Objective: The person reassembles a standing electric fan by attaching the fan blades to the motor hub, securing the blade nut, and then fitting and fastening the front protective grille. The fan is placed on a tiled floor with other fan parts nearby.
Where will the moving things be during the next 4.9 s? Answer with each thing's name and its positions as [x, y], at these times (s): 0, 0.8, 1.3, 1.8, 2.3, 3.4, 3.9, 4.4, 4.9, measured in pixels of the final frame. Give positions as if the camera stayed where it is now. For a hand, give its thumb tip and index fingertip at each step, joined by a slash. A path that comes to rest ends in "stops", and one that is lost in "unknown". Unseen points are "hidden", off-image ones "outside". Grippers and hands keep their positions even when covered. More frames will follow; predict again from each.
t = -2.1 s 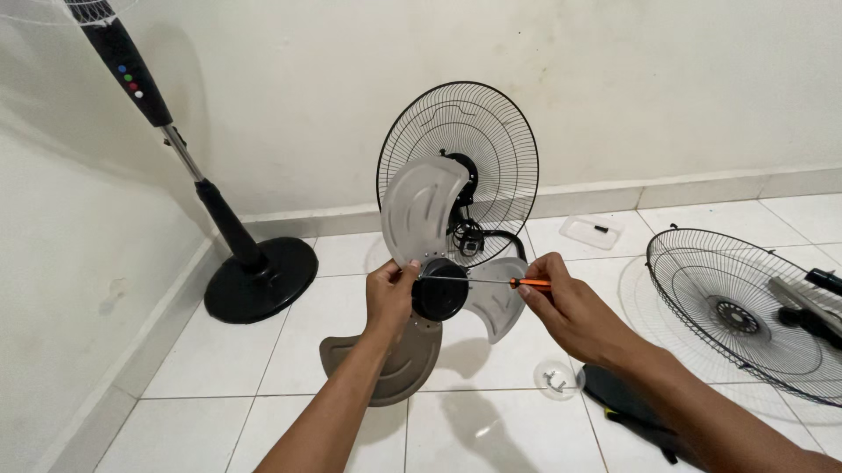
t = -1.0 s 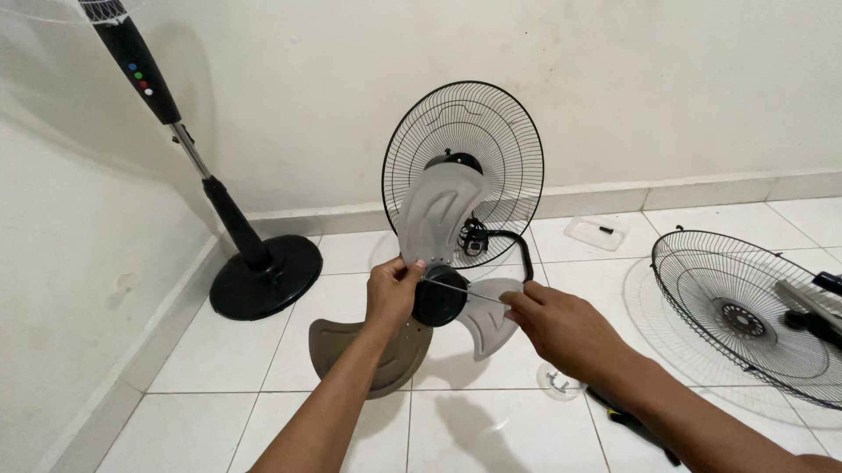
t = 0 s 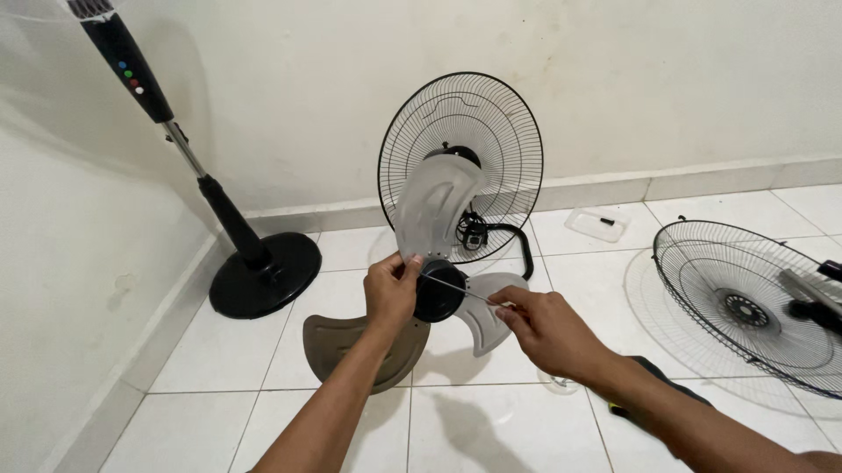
three-blade silver fan propeller: [437, 290] [435, 295] [436, 293] [434, 296] [436, 290] [440, 264] [423, 273] [387, 253] [431, 247]
orange-handled screwdriver: [484, 300] [475, 305] [476, 302] [478, 318] [472, 309] [615, 219] [642, 218] [600, 215] [628, 279]
left hand: [419, 259]/[419, 265] [421, 260]/[421, 270] [423, 261]/[424, 263] [427, 270]/[427, 263] [426, 260]/[425, 254] [388, 245]/[395, 239] [335, 248]/[337, 244] [295, 249]/[307, 247] [358, 228]/[366, 224]
right hand: [499, 314]/[494, 304] [480, 300]/[467, 294] [507, 326]/[487, 297] [496, 317]/[478, 332] [484, 318]/[475, 321] [579, 248]/[601, 277] [623, 248]/[629, 241] [602, 248]/[609, 230] [639, 281]/[638, 276]

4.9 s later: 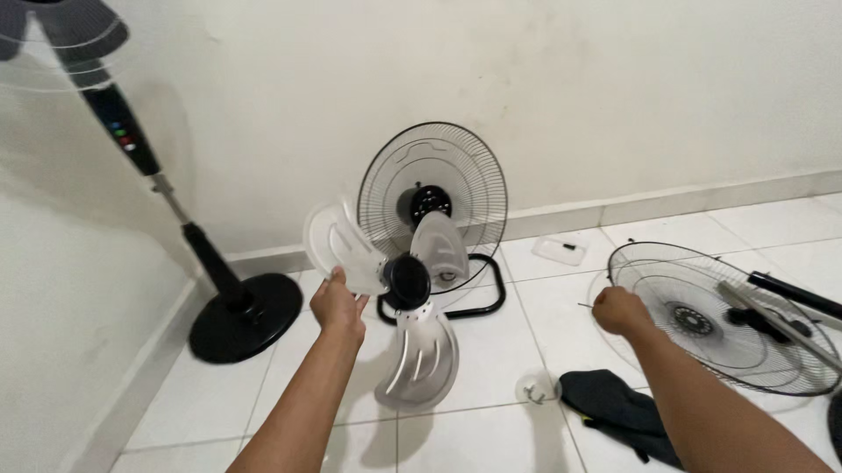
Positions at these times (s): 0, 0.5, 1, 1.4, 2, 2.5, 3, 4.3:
three-blade silver fan propeller: [407, 281] [469, 291] [529, 251] [539, 246] [530, 274] [507, 278] [508, 285] [506, 273]
orange-handled screwdriver: [589, 306] [587, 387] stops
black floor fan body with rear grille: [430, 206] [430, 206] [430, 206] [430, 206] [421, 229] [425, 255] [433, 270] [432, 266]
left hand: [338, 266]/[346, 261] [409, 272]/[417, 273] [481, 232]/[485, 225] [466, 279]/[468, 285] [463, 344]/[447, 333] [469, 394]/[450, 376] [478, 413]/[453, 408] [406, 270]/[401, 249]
right hand: [599, 307]/[598, 303] [537, 298]/[562, 275] [514, 281]/[550, 231] [543, 245]/[529, 255] [544, 270]/[530, 284] [517, 275]/[510, 294] [517, 277]/[507, 301] [506, 281]/[498, 290]

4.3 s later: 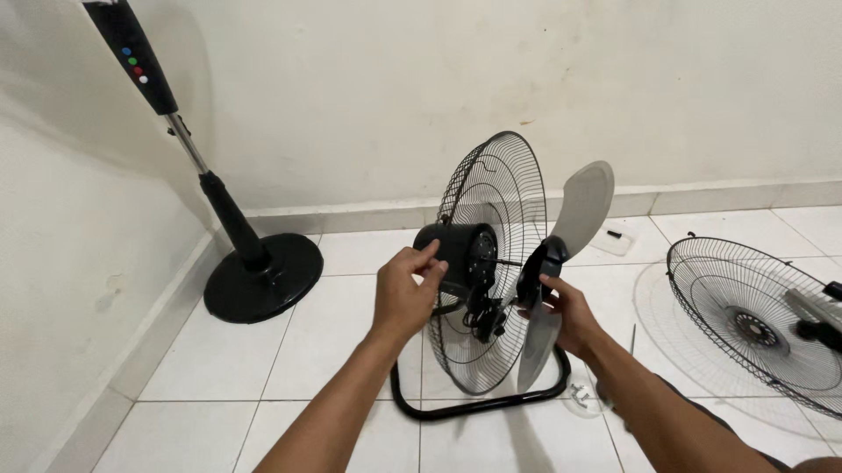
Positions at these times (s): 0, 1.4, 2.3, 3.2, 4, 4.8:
three-blade silver fan propeller: [542, 269] [547, 260] [546, 265] [547, 265] [543, 269] [523, 271]
black floor fan body with rear grille: [476, 263] [491, 266] [492, 267] [516, 281] [514, 281] [480, 283]
left hand: [448, 265]/[442, 239] [501, 262]/[470, 233] [503, 263]/[472, 234] [522, 260]/[518, 244] [515, 282]/[524, 249] [484, 258]/[445, 222]
right hand: [543, 278]/[530, 285] [551, 264]/[538, 275] [549, 254]/[545, 275] [559, 255]/[550, 275] [555, 268]/[546, 278] [531, 314]/[538, 261]

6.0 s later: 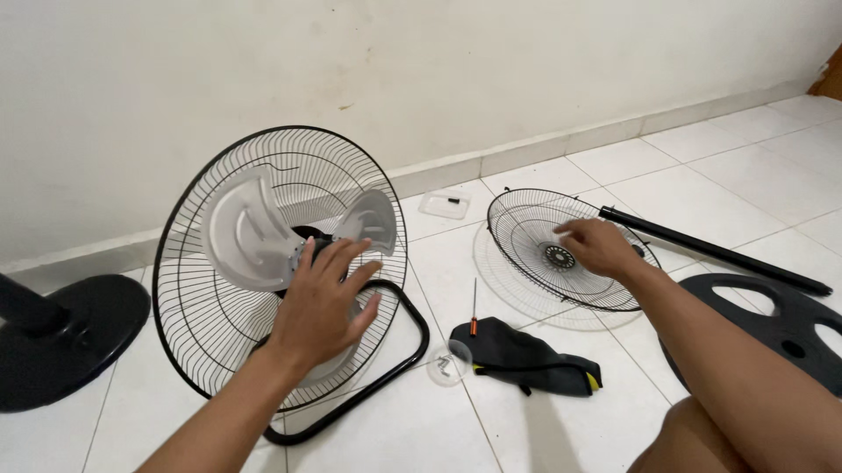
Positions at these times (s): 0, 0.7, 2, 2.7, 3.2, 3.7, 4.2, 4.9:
three-blade silver fan propeller: [303, 256] [281, 299] [281, 299] [281, 299] [281, 299] [281, 299] [334, 264] [337, 258]
round black blade nut: [586, 241] [586, 241] hidden [423, 221] [344, 270] [370, 258] [419, 234] [377, 243]
left hand: [378, 297]/[376, 263] [494, 250]/[489, 233] [464, 262]/[462, 246] [395, 249]/[378, 226] [333, 273]/[329, 267] [308, 290]/[302, 278] [308, 263]/[305, 259] [297, 256]/[287, 244]
right hand: [567, 240]/[560, 232] [639, 269]/[640, 265] [588, 253]/[591, 249] [427, 229]/[410, 211] [353, 288]/[343, 258] [376, 271]/[374, 240] [423, 251]/[429, 223] [382, 259]/[388, 232]

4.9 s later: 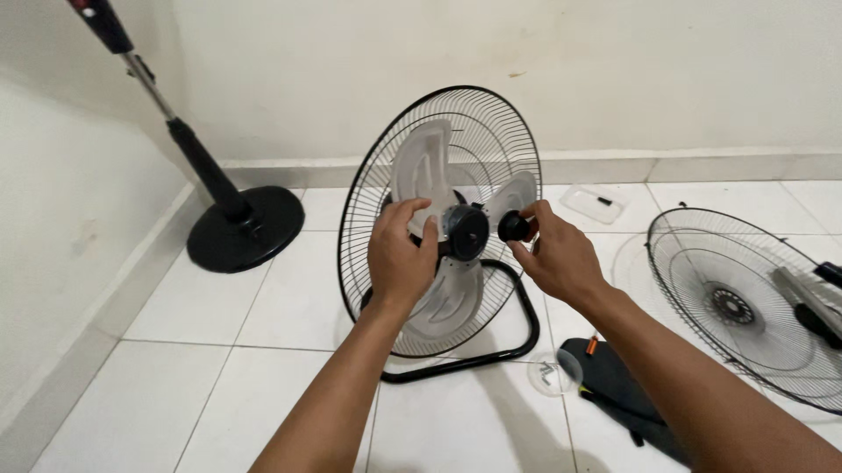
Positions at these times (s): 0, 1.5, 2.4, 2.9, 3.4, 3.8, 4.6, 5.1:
round black blade nut: [513, 227] [473, 238] stops
left hand: [432, 220]/[425, 205] [356, 238]/[338, 205] [340, 243]/[346, 219] [344, 242]/[345, 218] [345, 244]/[345, 217] [347, 245]/[345, 218] [352, 247]/[347, 214] [391, 248]/[348, 220]
right hand: [513, 246]/[528, 219] [472, 254]/[487, 233] [471, 249]/[481, 229] [483, 221]/[477, 262] [479, 221]/[473, 252] [476, 223]/[478, 250] [468, 244]/[479, 225] [467, 236]/[483, 232]

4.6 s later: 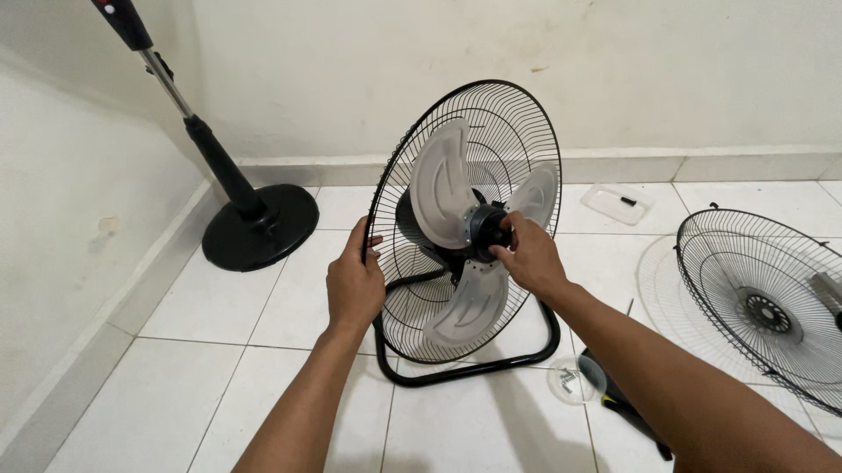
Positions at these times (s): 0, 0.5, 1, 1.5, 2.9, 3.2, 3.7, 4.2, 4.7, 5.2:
left hand: [371, 251]/[367, 216] [412, 253]/[368, 223] [408, 244]/[366, 234] [413, 244]/[367, 235] [408, 243]/[373, 232] [404, 243]/[372, 230] [402, 245]/[371, 231] [398, 248]/[370, 233] [396, 247]/[368, 231] [384, 246]/[359, 223]

